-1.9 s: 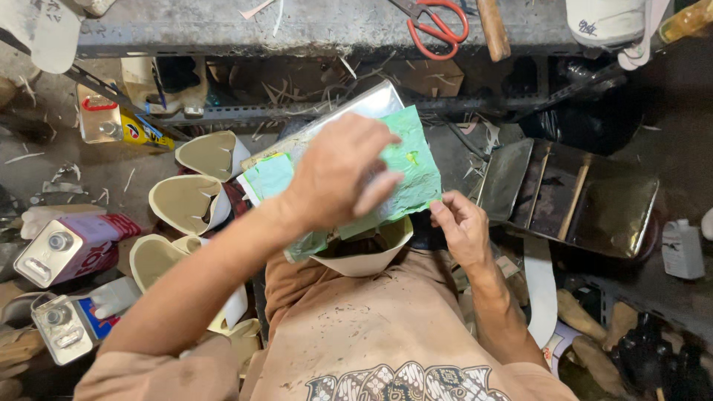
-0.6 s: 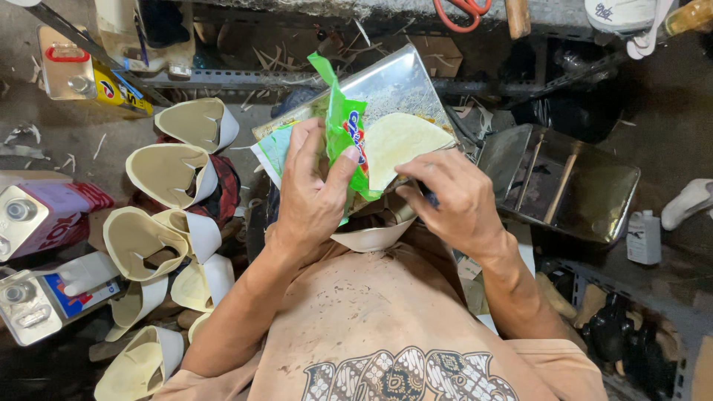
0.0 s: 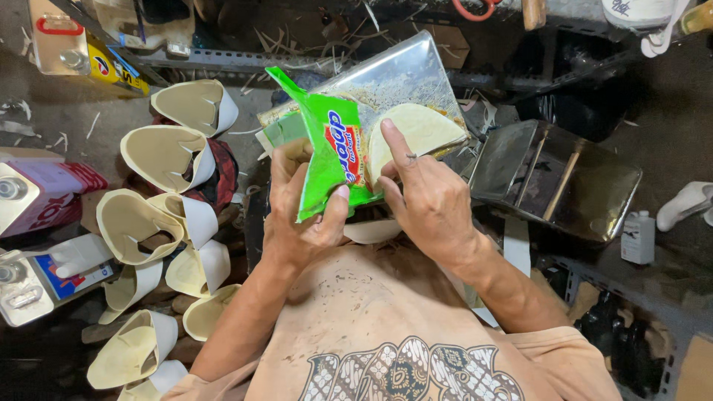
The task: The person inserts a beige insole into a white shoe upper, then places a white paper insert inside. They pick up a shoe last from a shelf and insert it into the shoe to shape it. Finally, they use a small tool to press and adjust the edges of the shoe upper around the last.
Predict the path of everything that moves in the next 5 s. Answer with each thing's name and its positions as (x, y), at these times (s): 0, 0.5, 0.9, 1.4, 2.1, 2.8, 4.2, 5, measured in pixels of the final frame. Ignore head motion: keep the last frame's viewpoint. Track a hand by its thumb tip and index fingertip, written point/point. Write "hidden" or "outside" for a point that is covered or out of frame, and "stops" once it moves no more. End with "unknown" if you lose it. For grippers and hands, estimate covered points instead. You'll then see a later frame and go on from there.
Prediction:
shiny rectangular metal tin: (373, 111) (373, 111) (373, 111) (373, 111) (373, 111) (351, 92) hidden hidden
green plastic wrapper: (330, 147) (329, 153) (325, 153) (330, 137) (393, 143) (370, 131) hidden hidden
beige half-round insert piece: (417, 134) (412, 135) (402, 139) (600, 126) (431, 214) (431, 214) (431, 214) hidden
white shoe upper: (370, 226) (370, 226) (370, 226) (370, 226) (370, 226) (370, 226) (370, 226) (376, 183)
left hand: (345, 194)/(338, 188) (339, 205)/(332, 200) (334, 203)/(326, 196) (343, 180)/(341, 170) (380, 129)/(387, 110) (253, 95)/(208, 85) (338, 150)/(335, 129) (350, 132)/(337, 103)
right hand: (385, 178)/(388, 131) (389, 173)/(365, 131) (417, 162)/(460, 89) (625, 160)/(689, 133) (495, 182)/(463, 182) (500, 144)/(453, 117) (380, 135)/(365, 111) (406, 190)/(406, 167)

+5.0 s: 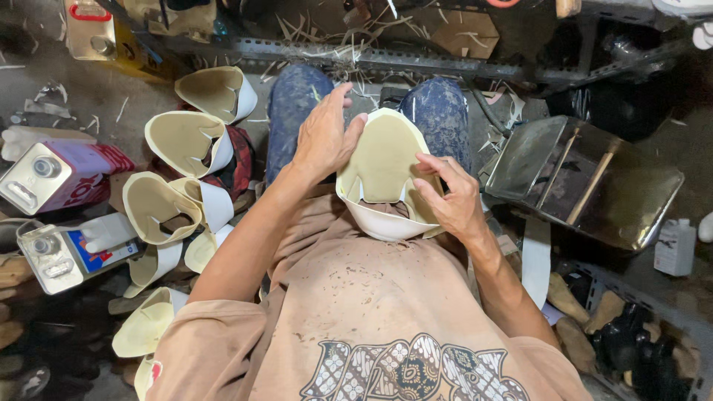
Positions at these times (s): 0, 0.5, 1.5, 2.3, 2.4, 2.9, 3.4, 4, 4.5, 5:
beige half-round insert piece: hidden hidden (441, 222) (563, 201) (559, 188) (435, 170) (432, 169) (437, 160) (439, 154) (443, 151)
white shoe upper: (387, 176) (405, 185) (382, 173) (433, 168) (440, 178) (439, 186) (441, 185) (441, 175) stops
left hand: (364, 123)/(352, 92) (392, 142)/(397, 150) (356, 194)/(353, 179) (397, 184)/(406, 167) (407, 191)/(422, 176) (415, 196)/(423, 185) (416, 196)/(427, 182) (429, 161)/(441, 160) (420, 163)/(415, 173) (425, 163)/(422, 177)
right hand: (418, 185)/(419, 161) (437, 170)/(444, 138) (456, 213)/(451, 200) (617, 207)/(621, 209) (622, 193)/(623, 197) (477, 164)/(479, 158) (475, 165)/(477, 159) (475, 164)/(477, 158) (521, 160)/(536, 142) (473, 211)/(470, 208)

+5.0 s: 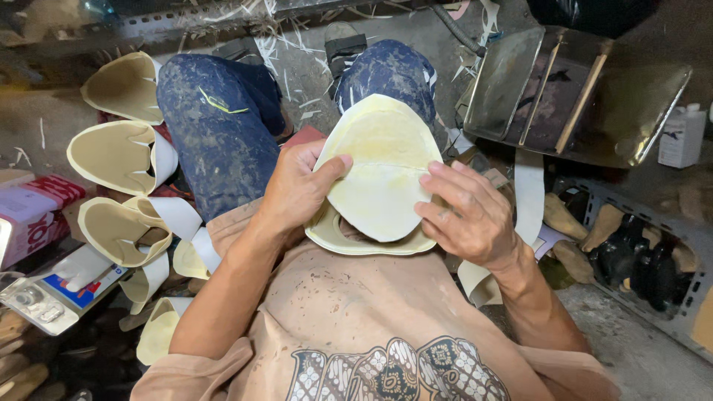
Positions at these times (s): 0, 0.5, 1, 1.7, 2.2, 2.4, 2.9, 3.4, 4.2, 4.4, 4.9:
beige half-round insert piece: (381, 136) (380, 115) hidden hidden hidden hidden hidden hidden hidden hidden hidden
white shoe upper: (379, 178) (379, 176) (386, 189) (357, 249) (305, 168) (278, 174) (264, 179) (260, 160) (259, 161) (259, 163) (285, 220)
left hand: (356, 166)/(355, 183) (372, 190)/(371, 172) (364, 187)/(368, 182) (327, 212)/(338, 214) (350, 227)/(317, 169) (276, 210)/(268, 192) (240, 212)/(239, 198) (236, 204)/(235, 182) (237, 207)/(237, 183) (238, 211)/(235, 188) (235, 258)/(233, 203)
right hand: (415, 221)/(412, 215) (405, 160)/(420, 151) (420, 171)/(457, 94) (396, 211)/(398, 206) (335, 228)/(328, 182) (427, 168)/(441, 114) (429, 166)/(453, 127) (418, 161)/(446, 124) (434, 158)/(431, 134) (427, 174)/(439, 143) (383, 257)/(391, 248)

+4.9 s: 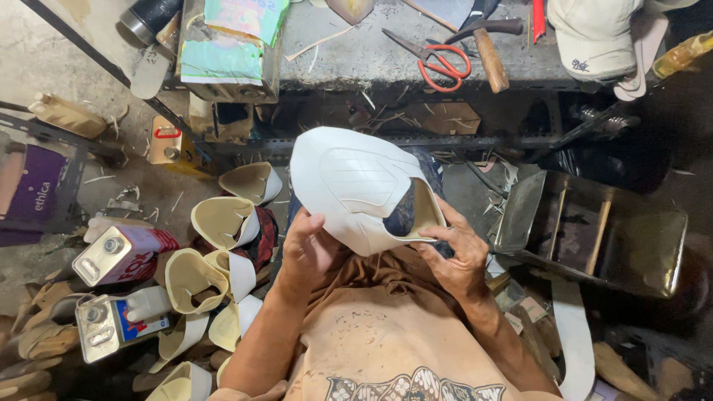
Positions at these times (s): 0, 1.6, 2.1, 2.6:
white shoe upper: (363, 189) (344, 191) stops
left hand: (324, 216)/(333, 185) (285, 220)/(281, 225) (287, 218)/(290, 217) (243, 181)/(254, 192)

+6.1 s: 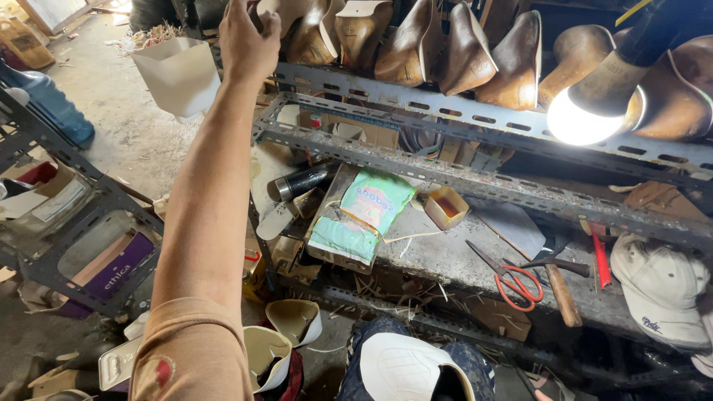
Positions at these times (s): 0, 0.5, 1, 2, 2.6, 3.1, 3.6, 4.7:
white shoe upper: (410, 370) (410, 370) (410, 370) (567, 375) (445, 376) (414, 377) (420, 376) (419, 372)
wooden shoe last: (312, 31) (314, 36) (273, 48) (425, 383) (433, 382) (451, 389) (458, 392) (461, 388)
left hand: (269, 19)/(257, 1) (332, 74)/(332, 13) (249, 43)/(243, 43) (417, 397)/(414, 382) (388, 371)/(391, 361) (353, 368)/(351, 370) (360, 367)/(356, 369) (358, 359)/(358, 364)

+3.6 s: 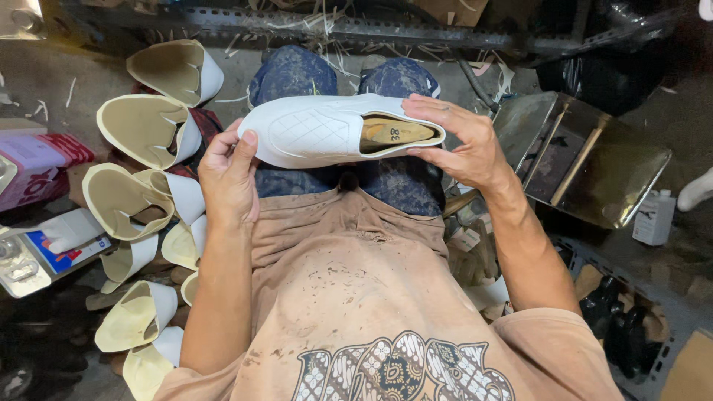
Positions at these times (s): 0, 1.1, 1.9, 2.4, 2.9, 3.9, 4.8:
white shoe upper: (334, 130) (328, 126) (337, 126) (327, 123) (309, 110) (329, 121) (330, 122)
wooden shoe last: (388, 133) (392, 127) (384, 135) (382, 133) (371, 139) (395, 125) (385, 119)
left hand: (252, 136)/(250, 139) (250, 124)/(254, 128) (239, 129)/(243, 135) (242, 125)/(245, 132) (251, 71)/(244, 71) (250, 141)/(254, 144) (244, 143)/(248, 148)
right hand: (404, 156)/(407, 122) (401, 154)/(407, 120) (430, 133)/(413, 120) (429, 135)/(410, 119) (383, 172)/(398, 141) (410, 143)/(418, 109) (429, 107)/(414, 101)

